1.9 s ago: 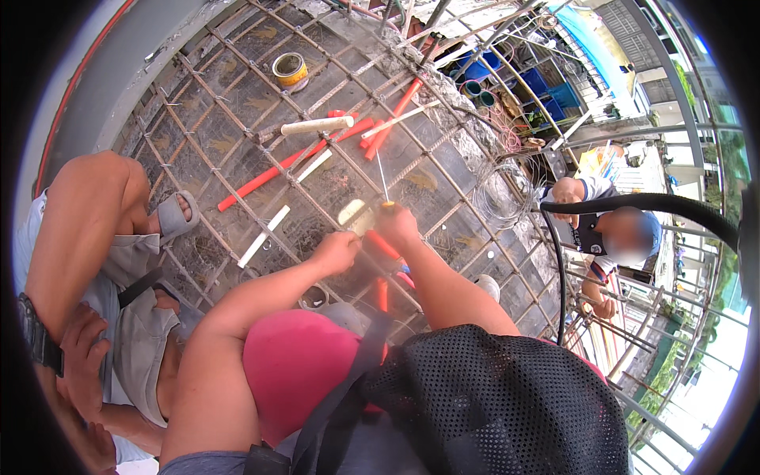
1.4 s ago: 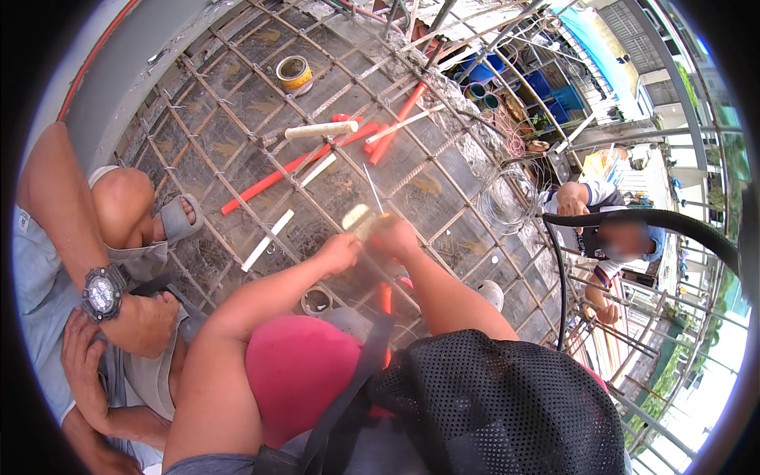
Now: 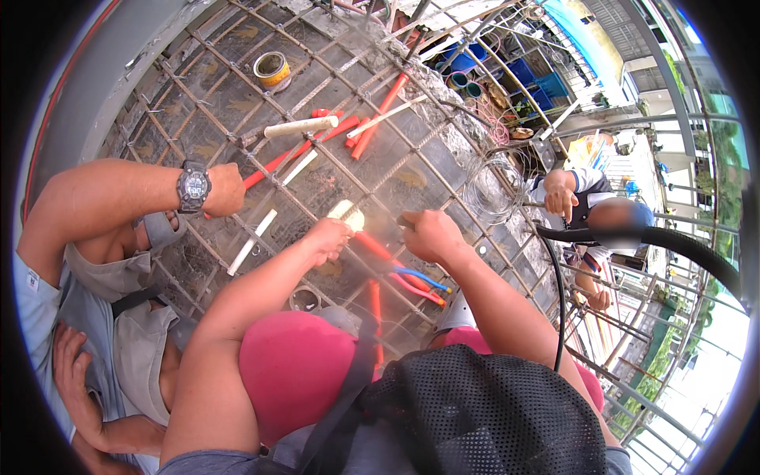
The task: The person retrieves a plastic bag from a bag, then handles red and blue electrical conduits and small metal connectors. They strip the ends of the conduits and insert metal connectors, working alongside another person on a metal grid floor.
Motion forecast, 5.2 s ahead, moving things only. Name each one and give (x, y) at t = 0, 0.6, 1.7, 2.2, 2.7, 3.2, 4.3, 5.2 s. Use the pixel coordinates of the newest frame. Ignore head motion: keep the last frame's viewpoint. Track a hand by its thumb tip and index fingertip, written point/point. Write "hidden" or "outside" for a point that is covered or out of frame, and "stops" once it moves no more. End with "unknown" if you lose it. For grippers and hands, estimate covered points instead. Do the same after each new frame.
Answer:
left hand: (349, 231)/(351, 236) (349, 223)/(353, 229) (359, 215)/(358, 220) (360, 214)/(365, 216) (351, 207)/(357, 210) (354, 208)/(361, 210) (354, 208)/(359, 211) (351, 211)/(357, 216)
right hand: (412, 233)/(402, 223) (410, 223)/(402, 220) (395, 213)/(394, 210) (394, 218)/(395, 217) (399, 201)/(403, 204) (399, 217)/(398, 217) (397, 213)/(397, 213) (394, 207)/(397, 215)

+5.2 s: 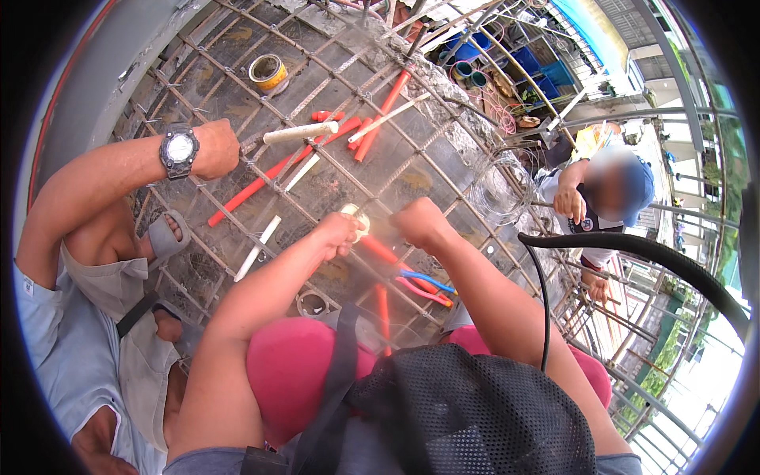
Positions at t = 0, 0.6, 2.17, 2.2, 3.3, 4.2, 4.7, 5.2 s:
cream plastic junction box: (354, 221) (364, 229) (341, 297) (343, 295) (347, 256) (348, 257) (345, 260) (338, 267)
left hand: (358, 225)/(363, 230) (365, 234)/(368, 238) (362, 296)/(363, 290) (362, 296)/(363, 290) (348, 271)/(347, 266) (355, 274)/(354, 270) (354, 279)/(352, 274) (355, 282)/(352, 277)
right hand: (401, 223)/(404, 230) (404, 223)/(401, 233) (399, 268)/(410, 266) (396, 272)/(408, 268) (387, 246)/(391, 252) (392, 240)/(397, 246) (391, 248)/(393, 257) (388, 247)/(390, 250)

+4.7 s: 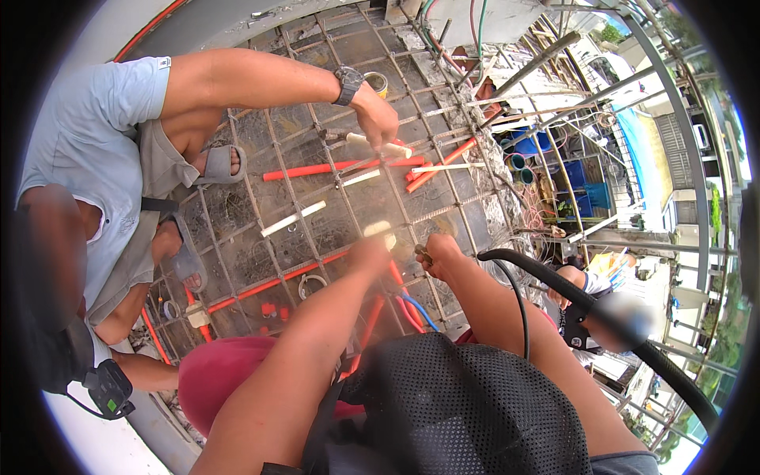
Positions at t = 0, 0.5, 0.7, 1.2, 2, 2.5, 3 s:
yellow-handled screwdriver: (422, 252) (416, 250) (410, 260) (406, 265) (413, 271) (415, 267) (391, 270)
cream plastic junction box: (380, 235) (372, 238) (361, 248) (352, 255) (354, 257) (351, 257) (344, 258)
left hand: (381, 252)/(379, 250) (380, 255)/(378, 253) (370, 266)/(372, 266) (363, 269)/(367, 269) (364, 268)/(367, 269) (361, 267)/(366, 267) (355, 267)/(360, 267)
right hand: (420, 242)/(417, 249) (418, 239)/(418, 243) (410, 265)/(411, 263) (407, 265)/(412, 263) (408, 269)/(408, 271) (412, 264)/(413, 265) (388, 273)/(397, 267)

